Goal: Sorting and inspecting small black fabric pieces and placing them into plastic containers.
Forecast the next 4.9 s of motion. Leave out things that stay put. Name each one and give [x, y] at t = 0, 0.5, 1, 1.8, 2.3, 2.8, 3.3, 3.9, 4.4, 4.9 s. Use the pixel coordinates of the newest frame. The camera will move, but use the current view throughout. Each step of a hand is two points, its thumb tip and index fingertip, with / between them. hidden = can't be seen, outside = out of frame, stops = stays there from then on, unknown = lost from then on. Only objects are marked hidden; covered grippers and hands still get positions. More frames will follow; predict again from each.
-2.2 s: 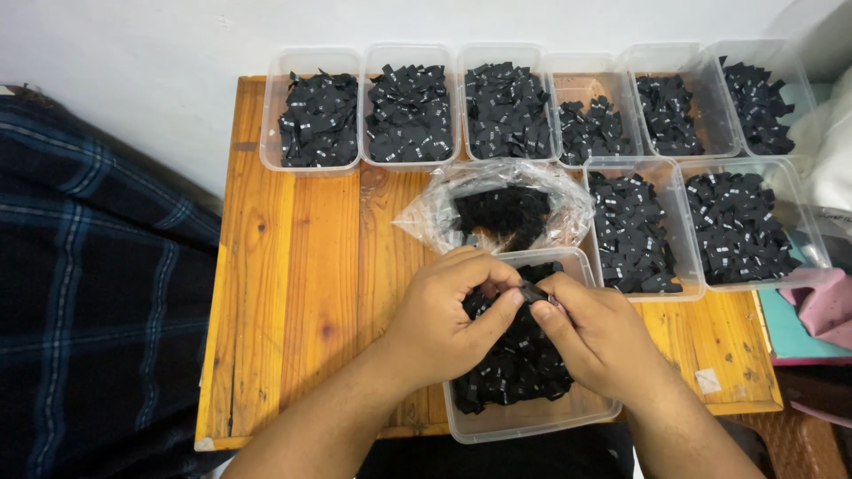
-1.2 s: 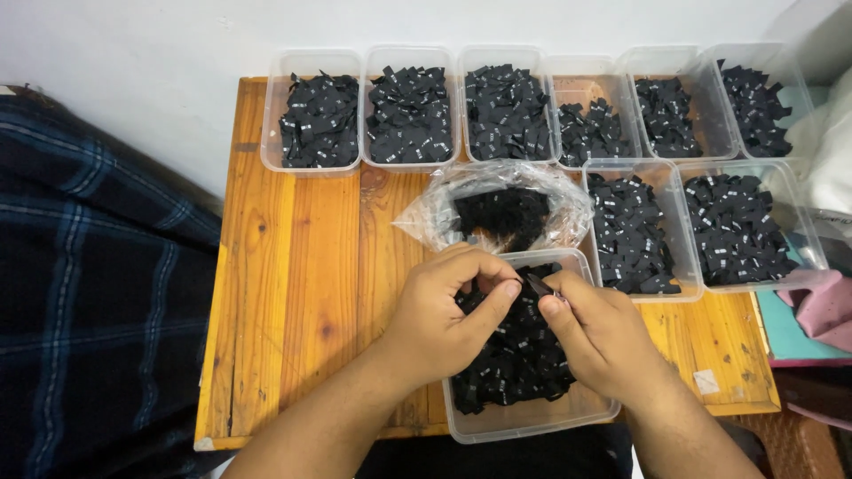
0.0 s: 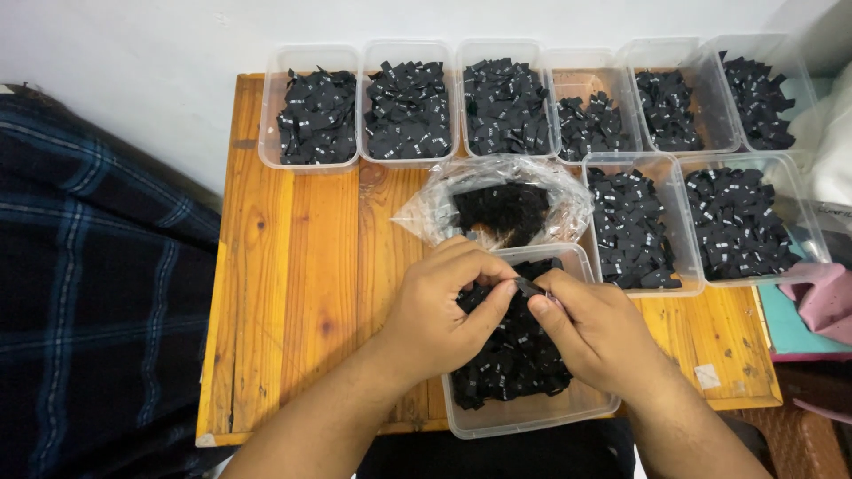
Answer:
small black fabric label: [515, 279] [515, 279] [516, 279] [506, 262] [506, 258] [498, 246] hidden hidden hidden hidden
left hand: [512, 283]/[512, 291] [511, 284]/[512, 293] [512, 283]/[511, 295] [498, 269]/[501, 241] [488, 263]/[510, 266] [491, 252]/[502, 248] [488, 122]/[499, 100] [474, 206]/[503, 194] [471, 293]/[474, 289] [470, 314]/[463, 308]
right hand: [537, 301]/[547, 316] [537, 301]/[546, 316] [537, 300]/[542, 312] [545, 299]/[543, 291] [540, 300]/[540, 289] [526, 311]/[528, 293] [522, 312]/[532, 297] [530, 303]/[533, 278] [545, 297]/[541, 283] [537, 298]/[533, 283]

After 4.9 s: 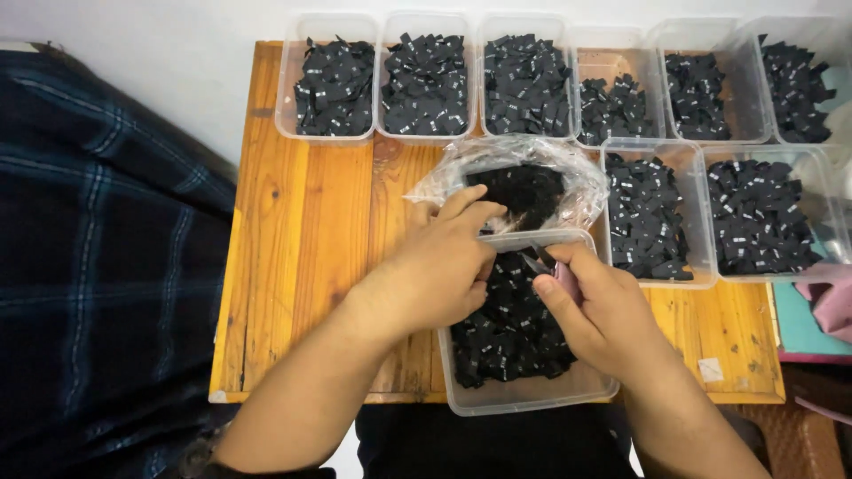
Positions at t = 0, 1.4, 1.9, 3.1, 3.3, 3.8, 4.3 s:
pink-handled thread snips: [556, 271] [596, 260] [590, 266] [608, 262] [606, 262] [588, 268] [587, 273]
left hand: [478, 292]/[472, 286] [540, 275]/[547, 218] [538, 276]/[551, 215] [540, 269]/[552, 232] [533, 251]/[545, 234] [528, 246]/[536, 242] [535, 258]/[546, 250]
right hand: [547, 280]/[543, 265] [555, 263]/[557, 254] [549, 266]/[556, 259] [567, 259]/[564, 253] [567, 254]/[567, 239] [548, 272]/[553, 264] [551, 275]/[555, 276]

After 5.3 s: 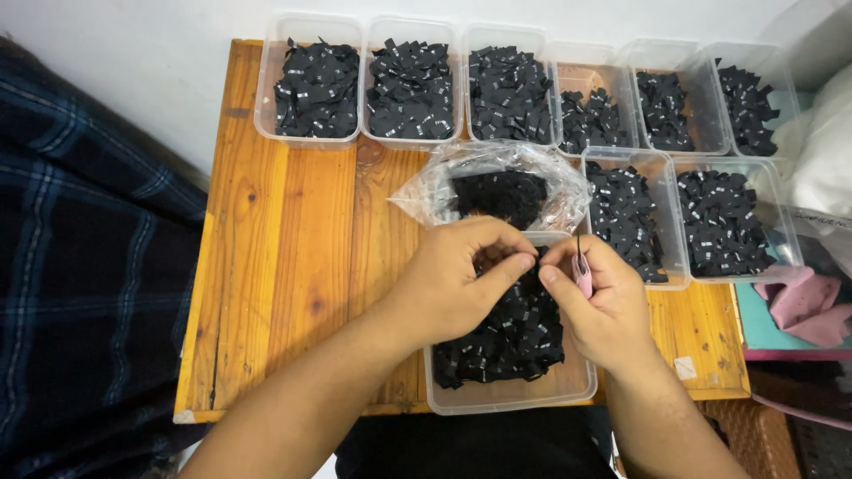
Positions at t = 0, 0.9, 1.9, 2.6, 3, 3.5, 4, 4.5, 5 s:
pink-handled thread snips: [582, 269] [555, 264] [554, 269] [559, 262] [548, 262] [549, 263] [548, 264] [547, 263] [542, 259]
small black fabric label: [539, 255] [526, 244] [531, 252] [528, 246] [522, 241] [522, 243] [522, 244] [522, 242] [518, 238]
left hand: [525, 254]/[535, 251] [522, 241]/[529, 242] [524, 252]/[529, 253] [516, 238]/[525, 236] [519, 237]/[525, 236] [518, 244]/[523, 243] [519, 245]/[525, 247] [517, 243]/[523, 244] [514, 240]/[519, 242]
right hand: [546, 262]/[545, 258] [543, 266]/[529, 257] [543, 271]/[534, 265] [557, 260]/[539, 268] [543, 264]/[529, 265] [547, 266]/[532, 268] stops

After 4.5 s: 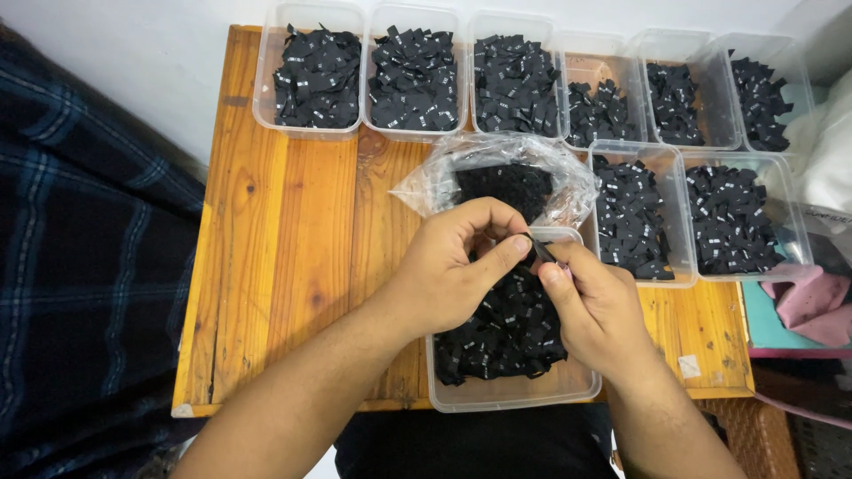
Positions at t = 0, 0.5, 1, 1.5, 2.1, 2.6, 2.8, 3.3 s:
small black fabric label: [528, 238] [525, 234] [522, 230] [520, 223] [536, 242] [511, 214] [515, 213] [521, 229]
left hand: [524, 239]/[530, 240] [520, 235]/[525, 238] [516, 233]/[522, 238] [515, 223]/[519, 223] [532, 251]/[529, 251] [512, 218]/[508, 217] [511, 219]/[512, 217] [518, 230]/[524, 233]
right hand: [550, 261]/[536, 269] [550, 259]/[533, 270] [547, 255]/[531, 271] [552, 252]/[532, 256] [530, 259]/[531, 251] [548, 259]/[539, 245] [551, 255]/[532, 242] [544, 263]/[525, 253]

